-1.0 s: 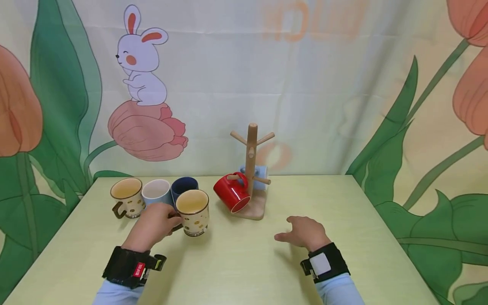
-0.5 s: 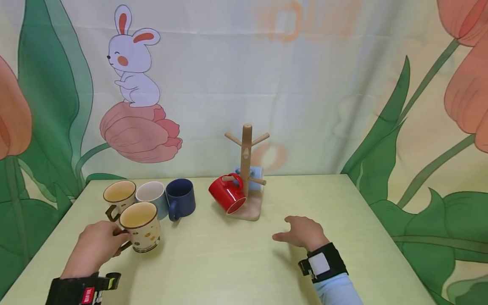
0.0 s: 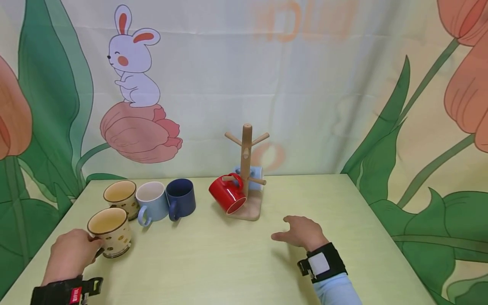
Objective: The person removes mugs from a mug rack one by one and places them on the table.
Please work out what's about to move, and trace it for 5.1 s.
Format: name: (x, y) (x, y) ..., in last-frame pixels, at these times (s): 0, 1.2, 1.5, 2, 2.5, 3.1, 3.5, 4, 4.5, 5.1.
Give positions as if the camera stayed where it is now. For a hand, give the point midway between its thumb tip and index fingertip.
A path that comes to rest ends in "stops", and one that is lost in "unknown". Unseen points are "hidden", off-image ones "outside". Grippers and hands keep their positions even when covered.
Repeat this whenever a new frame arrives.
red mug: (228, 193) (228, 193) (228, 193) (228, 193) (228, 193) (228, 193) (228, 193) (236, 199) (243, 203) (237, 201)
light blue mug: (254, 178) (254, 178) (254, 178) (254, 178) (254, 178) (254, 178) (254, 178) (244, 174) (235, 175) (236, 175)
left hand: (111, 236) (113, 228) (136, 210) (183, 197) (210, 185) (223, 179) (223, 179) (228, 184) (233, 186) (225, 177)
right hand: (270, 221) (268, 220) (268, 219) (267, 216) (262, 200) (252, 182) (252, 180) (256, 176) (256, 173) (245, 179)

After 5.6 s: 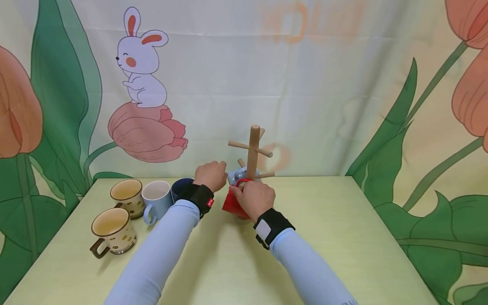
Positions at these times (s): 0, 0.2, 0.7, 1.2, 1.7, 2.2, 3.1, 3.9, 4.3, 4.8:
red mug: (235, 202) (235, 202) (235, 201) (239, 202) (247, 203) (253, 202) (258, 199) stops
light blue mug: (238, 176) (238, 176) (237, 177) (238, 178) (234, 184) (233, 188) stops
left hand: (222, 171) (223, 170) (225, 167) (232, 165) (229, 167) (227, 170) (227, 175) (219, 196) (217, 211) (215, 214)
right hand: (234, 189) (235, 187) (239, 188) (241, 188) (248, 188) (253, 185) (255, 181) (268, 188) (259, 196) (253, 196)

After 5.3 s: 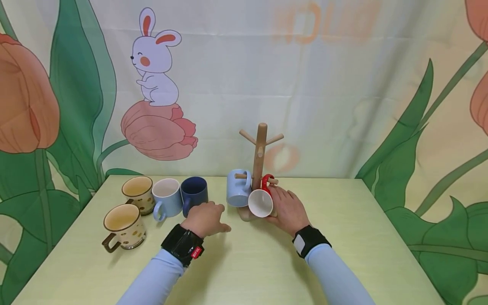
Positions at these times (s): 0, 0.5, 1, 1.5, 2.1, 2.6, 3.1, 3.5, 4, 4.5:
red mug: (262, 200) (266, 196) (277, 203) (264, 230) (262, 247) (249, 237) (218, 219) (189, 223) (162, 224) (159, 228)
left hand: (223, 214) (224, 215) (224, 214) (239, 207) (243, 228) (230, 230) (206, 223) (182, 228) (160, 227) (157, 226)
right hand: (259, 197) (259, 195) (268, 193) (259, 214) (255, 230) (261, 210) (273, 211) stops

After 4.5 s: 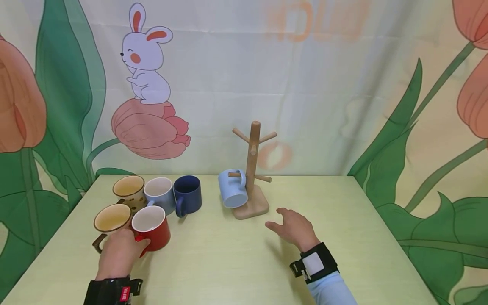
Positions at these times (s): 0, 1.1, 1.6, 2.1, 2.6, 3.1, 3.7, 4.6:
light blue mug: (233, 188) (233, 188) (233, 188) (233, 188) (237, 193) (244, 199) (245, 200) (233, 199)
left hand: (150, 226) (187, 200) (209, 187) (227, 174) (230, 176) (233, 181) (235, 182) (236, 160)
right hand: (264, 210) (264, 206) (263, 190) (258, 178) (260, 175) (259, 169) (261, 168) (233, 184)

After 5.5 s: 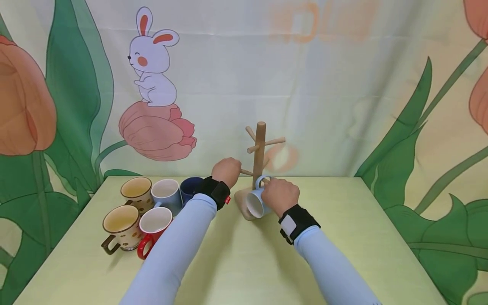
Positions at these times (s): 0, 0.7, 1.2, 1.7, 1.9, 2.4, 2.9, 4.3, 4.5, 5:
light blue mug: (257, 201) (261, 198) (263, 198) (263, 198) (263, 198) (259, 198) (258, 195) (261, 231) (260, 231) (240, 215)
left hand: (233, 168) (232, 174) (230, 180) (227, 205) (227, 213) (225, 214) (224, 214) (241, 215) (238, 218) (223, 217)
right hand: (260, 187) (264, 177) (270, 181) (265, 193) (262, 196) (257, 196) (256, 193) (258, 213) (259, 212) (270, 195)

